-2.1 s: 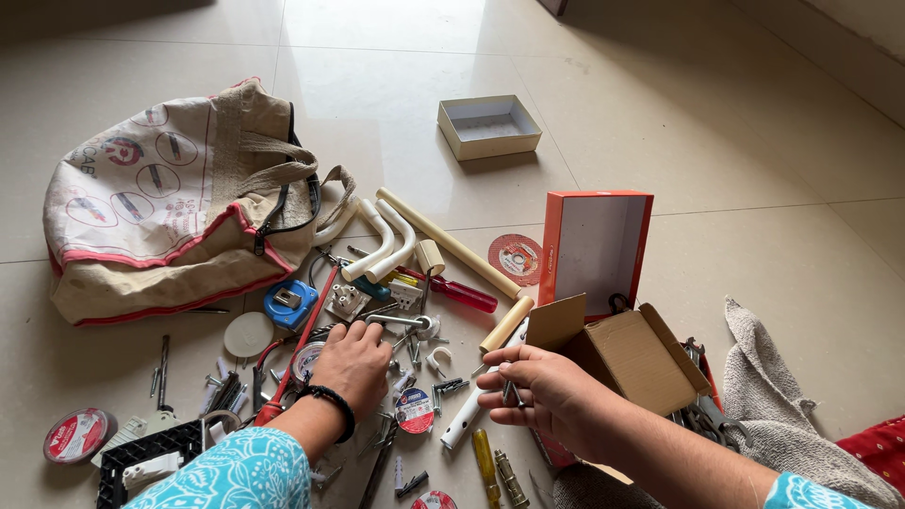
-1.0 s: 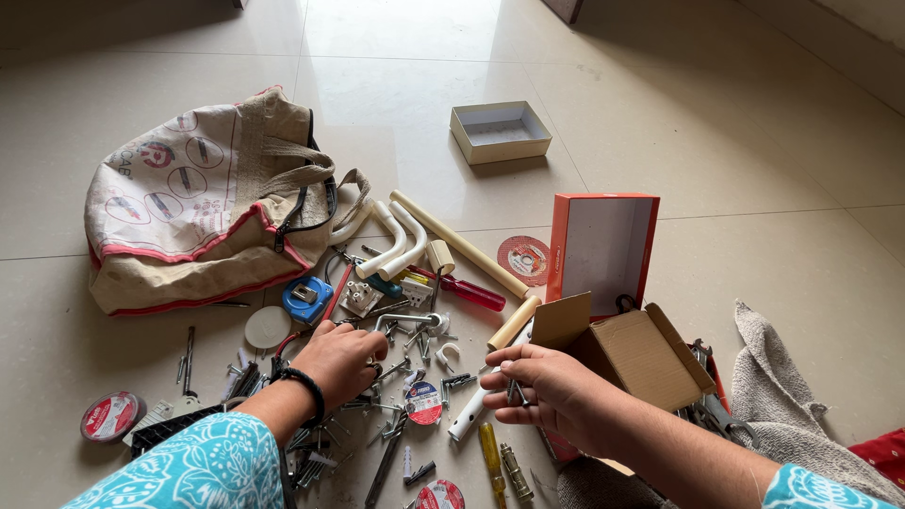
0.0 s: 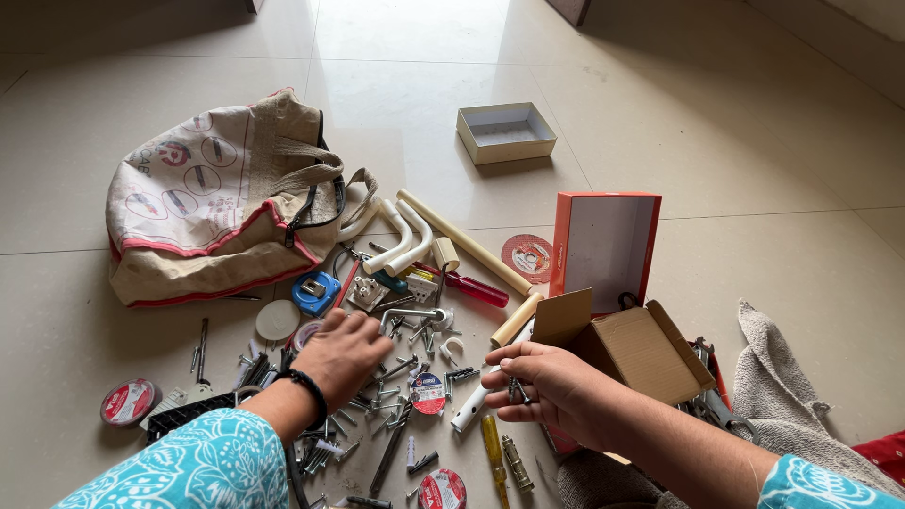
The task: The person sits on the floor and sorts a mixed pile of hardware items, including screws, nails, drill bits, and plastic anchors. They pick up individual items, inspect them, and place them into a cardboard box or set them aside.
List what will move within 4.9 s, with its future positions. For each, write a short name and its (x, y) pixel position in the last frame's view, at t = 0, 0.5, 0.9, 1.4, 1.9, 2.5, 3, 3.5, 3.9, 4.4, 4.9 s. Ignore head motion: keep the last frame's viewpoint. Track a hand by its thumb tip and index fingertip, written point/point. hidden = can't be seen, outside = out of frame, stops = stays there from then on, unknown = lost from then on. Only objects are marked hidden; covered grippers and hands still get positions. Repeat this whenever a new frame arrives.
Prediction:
bunch of metal screws: (516, 390) (519, 396) (517, 399) (516, 399) (521, 392) (592, 372) hidden hidden hidden hidden hidden
long steel drill bit: (390, 447) (390, 447) (390, 447) (390, 447) (390, 447) (390, 447) (393, 425) (428, 443) (422, 439) (417, 465) (427, 465)
white metal tube with holes: (479, 396) (479, 396) (479, 396) (479, 396) (479, 396) (479, 396) (479, 396) (489, 388) (497, 376) (497, 378) (493, 368)
tape roll with red and blue label: (427, 393) (427, 393) (427, 393) (427, 393) (427, 393) (427, 393) (427, 393) (449, 408) (466, 420) (487, 468) (487, 472)
left hand: (363, 359)/(379, 350) (380, 392)/(382, 387) (376, 382)/(382, 376) (373, 387)/(378, 382) (500, 370)/(486, 364) (398, 356)/(393, 362) (395, 447)/(379, 434) (411, 464)/(400, 460) (411, 450)/(402, 445) (398, 480)/(392, 470) (414, 501)/(413, 488)
right hand: (508, 366)/(494, 362) (509, 370)/(494, 370) (504, 371)/(490, 371) (505, 373)/(490, 371) (527, 340)/(500, 369) (593, 339)/(571, 348) (481, 385)/(467, 389) (489, 392)/(480, 401) (493, 416)/(479, 395) (492, 442)/(498, 437) (487, 443)/(493, 437)

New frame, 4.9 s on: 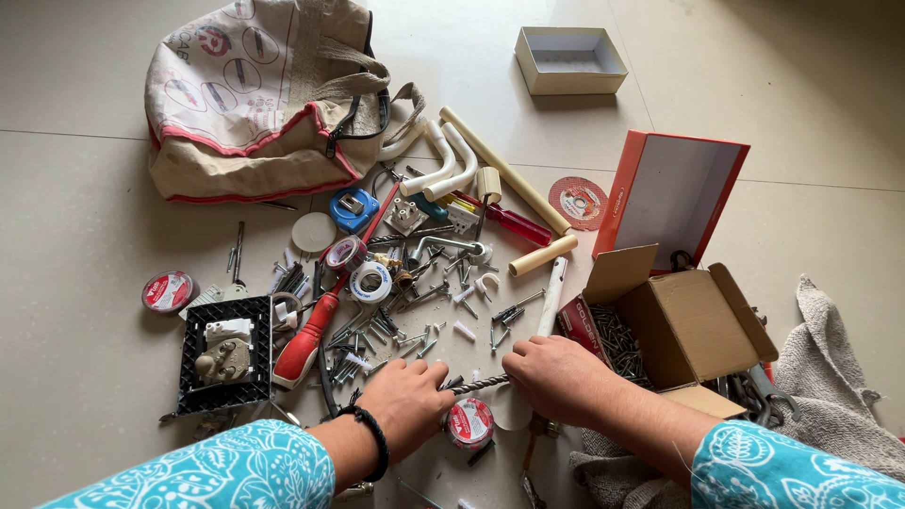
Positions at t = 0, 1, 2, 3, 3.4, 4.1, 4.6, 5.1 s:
long steel drill bit: (461, 390) (470, 380) (458, 382) (460, 382) (449, 388) (443, 397) (444, 426) (444, 426)
left hand: (439, 425)/(438, 412) (447, 403)/(447, 401) (426, 406)/(431, 404) (424, 392)/(432, 384) (416, 387)/(429, 377) (413, 406)/(419, 396) (398, 420)/(404, 418) (388, 443)/(385, 435)
right hand: (517, 383)/(523, 377) (514, 363)/(515, 352) (512, 348)/(510, 336) (512, 353)/(507, 335) (492, 358)/(489, 340) (481, 378)/(478, 374) (456, 403)/(451, 391) (456, 398)/(456, 386)

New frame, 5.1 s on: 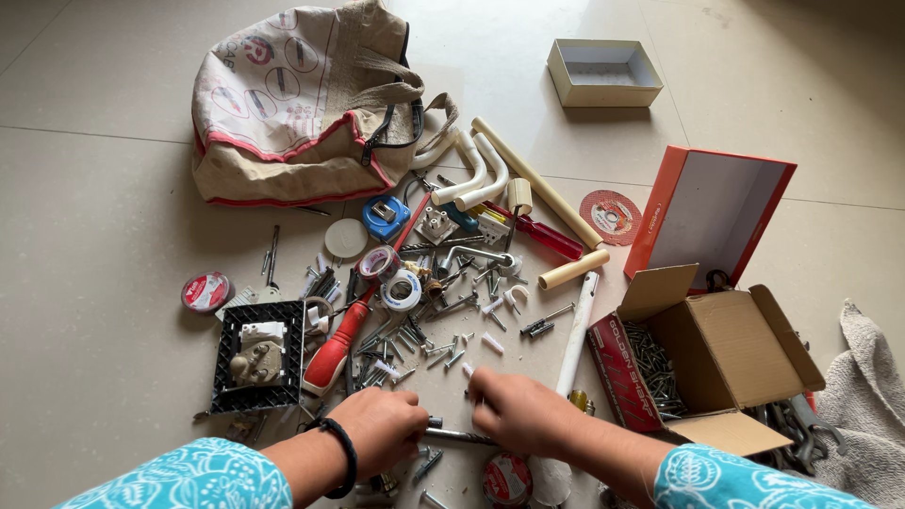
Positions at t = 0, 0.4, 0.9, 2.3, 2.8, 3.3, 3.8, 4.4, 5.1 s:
handful of small screws: hidden (491, 404) (516, 392) hidden hidden hidden hidden hidden hidden
left hand: (410, 451)/(407, 442) (418, 443)/(416, 438) (455, 374)/(456, 369) (378, 379)/(384, 380) (379, 405)/(375, 400) (447, 369)/(440, 363) (344, 379)/(349, 381) (356, 400)/(356, 397) (462, 388)/(461, 381)
right hand: (480, 409)/(480, 397) (485, 375)/(472, 390) (508, 355)/(499, 376) (531, 395)/(521, 354) (521, 400)/(512, 389) (485, 382)/(468, 385) (493, 389)/(473, 389) (495, 386)/(476, 389) (489, 391)/(474, 389)

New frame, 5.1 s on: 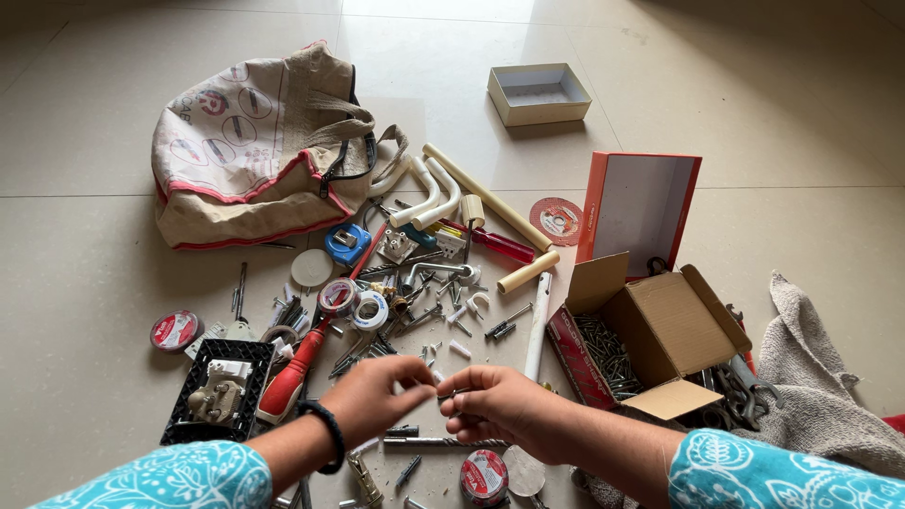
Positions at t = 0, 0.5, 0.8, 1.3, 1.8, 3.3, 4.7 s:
handful of screws and nails: (455, 400) (478, 405) (471, 409) (474, 408) (467, 388) hidden hidden
left hand: (427, 395)/(426, 389) (333, 391)/(328, 381) (355, 396)/(352, 380) (367, 400)/(354, 391) (444, 380)/(442, 380) (436, 374)/(444, 379) (376, 414)/(364, 408)
right hand: (452, 395)/(439, 395) (470, 379)/(457, 398) (465, 384)/(450, 392) (467, 387)/(451, 395) (468, 350)/(449, 376) (622, 320)/(608, 318) (511, 367)/(500, 374)

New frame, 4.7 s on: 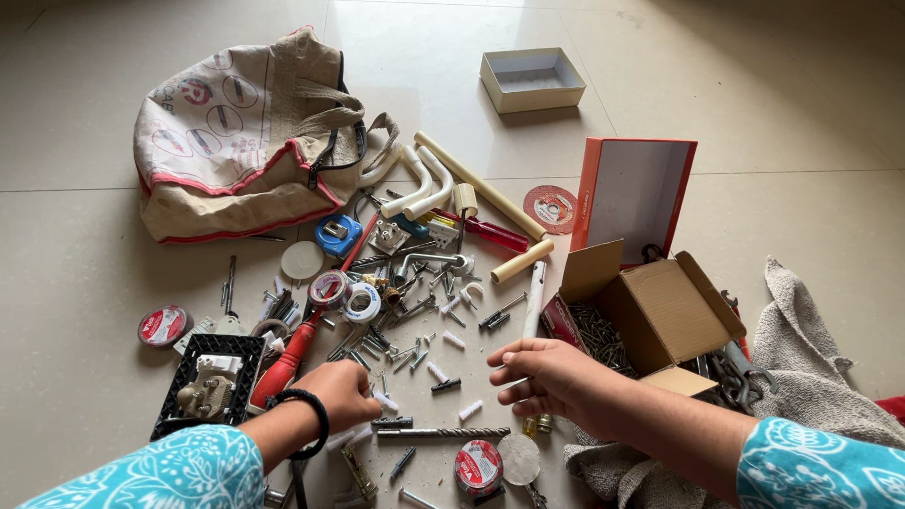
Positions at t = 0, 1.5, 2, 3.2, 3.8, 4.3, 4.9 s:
long red screwdriver: (303, 336) (303, 336) (303, 336) (290, 334) (269, 314) (281, 329) (276, 334)
black plastic tray with fittings: (209, 386) (209, 386) (209, 386) (187, 370) (150, 367) (159, 391) (159, 391)
bunch of silver screws: hidden (487, 379) (484, 400) (470, 387) stops
left hand: (370, 407)/(358, 401) (354, 394)/(356, 384) (471, 391)/(464, 384) (284, 362)/(270, 336) (247, 332)/(258, 318) (281, 368)/(289, 367) (285, 384)/(289, 382)
right hand: (505, 357)/(494, 364) (479, 355)/(460, 367) (472, 356)/(454, 378) (465, 365)/(456, 366) (462, 364)/(451, 364) stops

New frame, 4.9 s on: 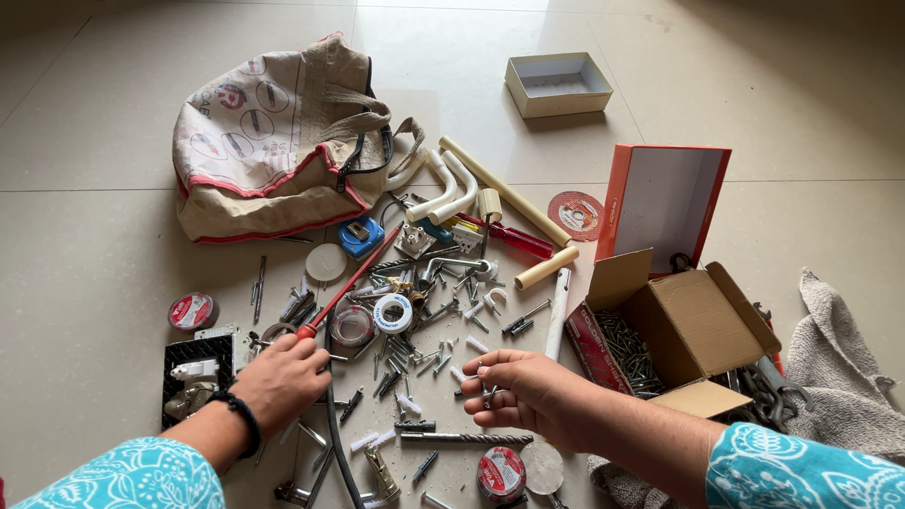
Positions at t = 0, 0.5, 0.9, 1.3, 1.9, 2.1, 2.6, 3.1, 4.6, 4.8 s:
bunch of silver screws: (489, 394) (492, 395) (486, 383) (538, 374) hidden hidden hidden hidden hidden hidden
left hand: (309, 383)/(312, 382) (357, 363)/(349, 360) (466, 374)/(469, 377) (479, 362)/(486, 359) (444, 360)/(456, 352) (408, 339)/(420, 329) (385, 393)/(371, 374) (438, 386)/(437, 383) (405, 391)/(411, 386) (419, 374)/(414, 368)
right hand: (483, 373)/(469, 374) (487, 373)/(473, 374) (495, 343)/(468, 369) (532, 338)/(521, 353) (657, 312)/(631, 321) (651, 311)/(631, 319) (531, 336)/(514, 346) (486, 368)/(473, 378) (491, 386)/(482, 387) (495, 388)/(484, 387)

